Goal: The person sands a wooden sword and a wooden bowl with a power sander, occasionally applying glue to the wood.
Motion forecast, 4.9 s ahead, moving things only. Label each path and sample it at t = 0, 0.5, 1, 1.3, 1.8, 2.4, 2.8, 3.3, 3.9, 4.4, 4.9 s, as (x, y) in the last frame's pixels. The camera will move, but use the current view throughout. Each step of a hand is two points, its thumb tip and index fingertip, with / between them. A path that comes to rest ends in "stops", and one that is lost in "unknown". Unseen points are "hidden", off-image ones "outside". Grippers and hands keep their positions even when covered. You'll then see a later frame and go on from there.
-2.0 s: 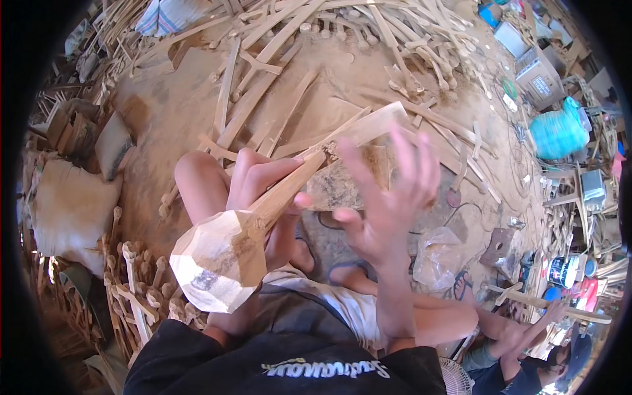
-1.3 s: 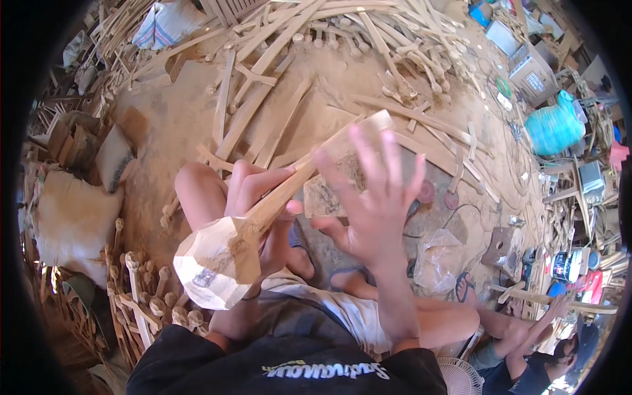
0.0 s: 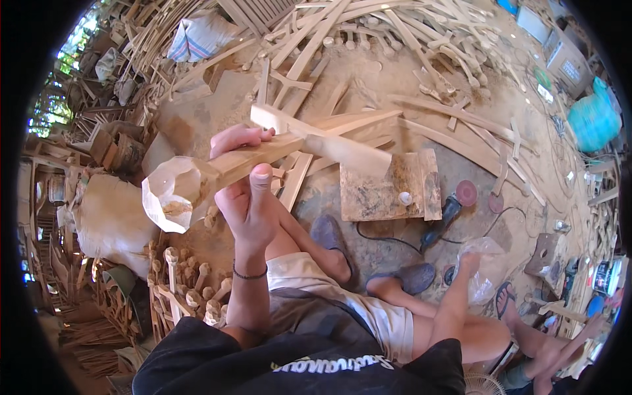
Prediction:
wooden sword with faceted pommel: (308, 139) (324, 145) (325, 156) (334, 152) (323, 155) (317, 151) (338, 156) (333, 165) (328, 164) (335, 165) (335, 163)
small white glue bottle: (405, 198) (405, 198) (405, 198) (405, 198) (405, 198) (405, 198) (424, 192) (348, 214) (350, 204) (378, 202) (381, 208)
left hand: (267, 164)/(258, 133) (300, 169)/(285, 147) (306, 184)/(287, 163) (319, 184)/(298, 161) (309, 184)/(290, 164) (292, 178)/(280, 163) (315, 190)/(301, 168) (329, 207)/(301, 180) (328, 208)/(300, 179) (330, 210)/(300, 182) (316, 205)/(297, 180)
right hand: (469, 252)/(470, 257) (491, 250)/(490, 261) (496, 202)/(498, 197) (364, 161)/(363, 135) (327, 200)/(341, 147) (423, 200)/(440, 189) (421, 192)/(431, 188) (360, 210)/(381, 201) (352, 201)/(368, 196) (364, 196)/(380, 194) (362, 205)/(378, 203)

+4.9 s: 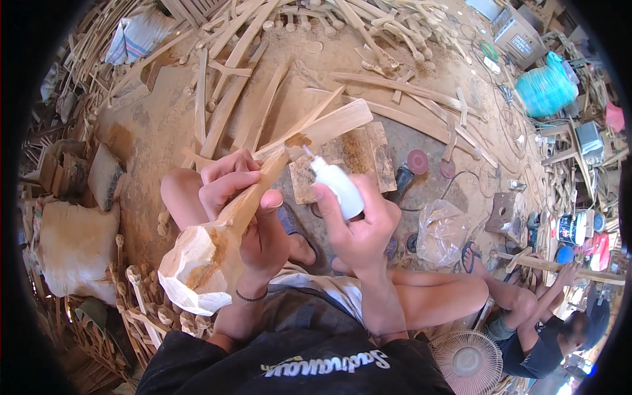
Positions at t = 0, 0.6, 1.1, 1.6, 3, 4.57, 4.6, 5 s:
wooden sword with faceted pommel: (292, 147) (280, 138) (284, 128) (277, 127) (261, 147) (254, 79) (260, 81) (278, 102)
small white glue bottle: (337, 188) (361, 180) (355, 174) stops
blue power sander with round disc: (403, 180) (403, 180) (403, 180) (403, 180) (403, 180) (472, 226) (470, 225) (451, 206)
left hand: (280, 191)/(253, 170) (234, 178)/(220, 162) (224, 160)/(215, 139) (237, 158)/(223, 145) (251, 174)/(235, 163) (182, 72)/(190, 115) (205, 69)/(211, 107) (233, 83)/(229, 130)
right hand: (318, 187)/(333, 183) (356, 184)/(364, 178) (453, 228)/(451, 230) (435, 220)/(436, 224) (265, 214)/(287, 136) (479, 208)/(472, 204) (482, 209)/(474, 205) (449, 191)/(467, 183)

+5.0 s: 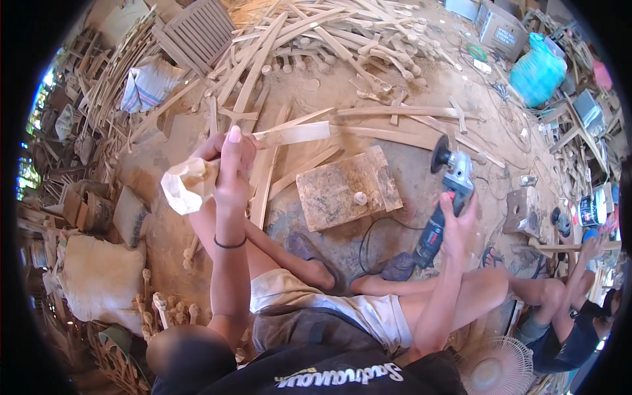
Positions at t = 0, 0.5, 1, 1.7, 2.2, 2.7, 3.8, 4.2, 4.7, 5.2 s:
wooden sword with faceted pommel: (265, 139) (303, 156) (334, 171) (338, 167) (332, 171) (332, 167) (326, 133) (328, 161) (338, 171) (341, 173)
blue power sander with round disc: (444, 207) (427, 200) (379, 201) (383, 197) (392, 191) (383, 194) (429, 199) (409, 202) (403, 199) (395, 201)
left hand: (230, 129)/(232, 164) (285, 155)/(283, 177) (327, 197)/(304, 206) (319, 190)/(303, 204) (309, 180)/(304, 200) (304, 171)/(302, 194) (313, 167)/(279, 143) (340, 186)/(304, 206) (361, 201)/(324, 221) (350, 196)/(319, 218)
right hand: (442, 195)/(461, 185) (402, 198)/(453, 173) (351, 212)/(393, 168) (358, 208)/(400, 164) (367, 202)/(409, 161) (360, 209)/(401, 166) (402, 192)/(450, 164) (376, 209)/(432, 166) (372, 208)/(424, 165) (369, 216)/(416, 172)

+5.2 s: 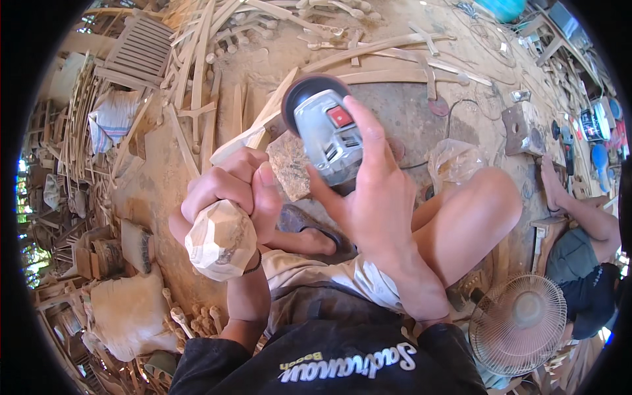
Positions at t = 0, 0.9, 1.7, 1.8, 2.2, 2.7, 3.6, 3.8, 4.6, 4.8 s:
wooden sword with faceted pommel: (253, 138) (261, 133) (255, 130) (252, 127) (243, 122) (220, 141) (299, 177) (295, 159) stops
small white glue bottle: (332, 150) (332, 150) (332, 150) (332, 150) (332, 150) (332, 150) (332, 150) (332, 150) (404, 133) (410, 140)
blue power sander with round disc: (333, 148) (327, 153) (346, 148) (328, 152) (312, 159) (342, 144) (443, 162) (476, 161) (506, 178) (505, 177)
left hand: (264, 162)/(239, 200) (245, 159)/(234, 195) (233, 154)/(221, 185) (224, 154)/(214, 177) (214, 160)/(211, 178) (149, 197)/(164, 184) (316, 221)/(307, 215) (310, 195)/(298, 188) (410, 143)/(402, 129) (415, 145)/(409, 137)
right hand: (317, 174)/(354, 103) (319, 181)/(349, 110) (321, 166)/(369, 94) (312, 179)/(352, 103) (304, 192)/(330, 114) (315, 161)/(361, 93) (435, 126)/(474, 108) (472, 126)/(504, 107) (514, 150)/(537, 147) (513, 148)/(533, 146)

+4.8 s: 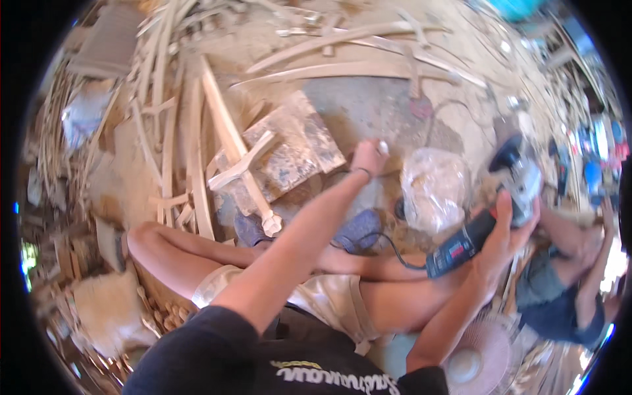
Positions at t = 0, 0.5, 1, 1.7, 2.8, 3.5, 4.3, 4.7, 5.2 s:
wooden sword with faceted pommel: (242, 167) (242, 167) (251, 177) (275, 178) (268, 187) (270, 185) (246, 174) (202, 174) (232, 191)
blue power sander with round disc: (486, 223) (486, 214) (386, 201) (274, 208) (281, 206) (331, 184) (368, 217) (340, 216) (299, 216)
left hand: (388, 154)/(382, 143) (394, 190)/(388, 172) (291, 233)/(285, 228) (306, 244)/(297, 232) (298, 249)/(293, 245) (301, 246)/(293, 241) (236, 120)/(229, 131) (139, 152)/(132, 157) (148, 191)/(136, 197)
right hand: (504, 193)/(528, 189) (503, 180)/(522, 174) (379, 175)/(420, 147) (269, 218)/(274, 181) (275, 217)/(281, 179) (318, 193)/(337, 159) (347, 196)/(394, 165) (318, 201)/(361, 171) (283, 218)/(306, 182)

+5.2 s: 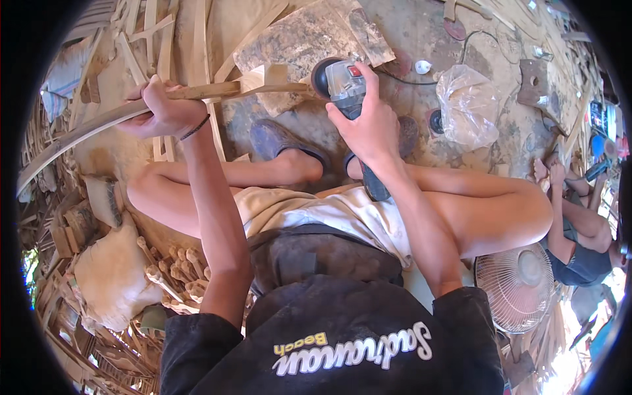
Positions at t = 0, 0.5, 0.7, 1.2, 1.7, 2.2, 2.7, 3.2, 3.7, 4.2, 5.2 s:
wooden sword with faceted pommel: (259, 83) (256, 82) (256, 79) (252, 78) (208, 89) (211, 95) (209, 94) (210, 90) (209, 91) (212, 93) (227, 116)
blue power sander with round disc: (352, 104) (355, 105) (350, 106) (350, 106) (360, 105) (346, 104) (349, 106) (356, 103) (350, 104) (360, 104) (397, 106)
left hand: (150, 81)/(131, 97) (149, 77)/(133, 93) (150, 75)/(133, 92) (149, 75)/(129, 89) (147, 92)/(145, 101) (147, 97)/(147, 104) (147, 96)/(147, 103) (154, 94)/(152, 107) (156, 93)/(156, 106) (169, 96)/(169, 104) (280, 114)/(282, 97)
right hand: (332, 106)/(361, 66) (336, 108)/(365, 70) (333, 109)/(361, 71) (335, 111)/(361, 72) (341, 107)/(369, 71) (330, 110)/(354, 72) (334, 113)/(358, 74) (339, 106)/(365, 70) (332, 108)/(357, 72) (341, 106)/(369, 72) (373, 90)/(409, 58)

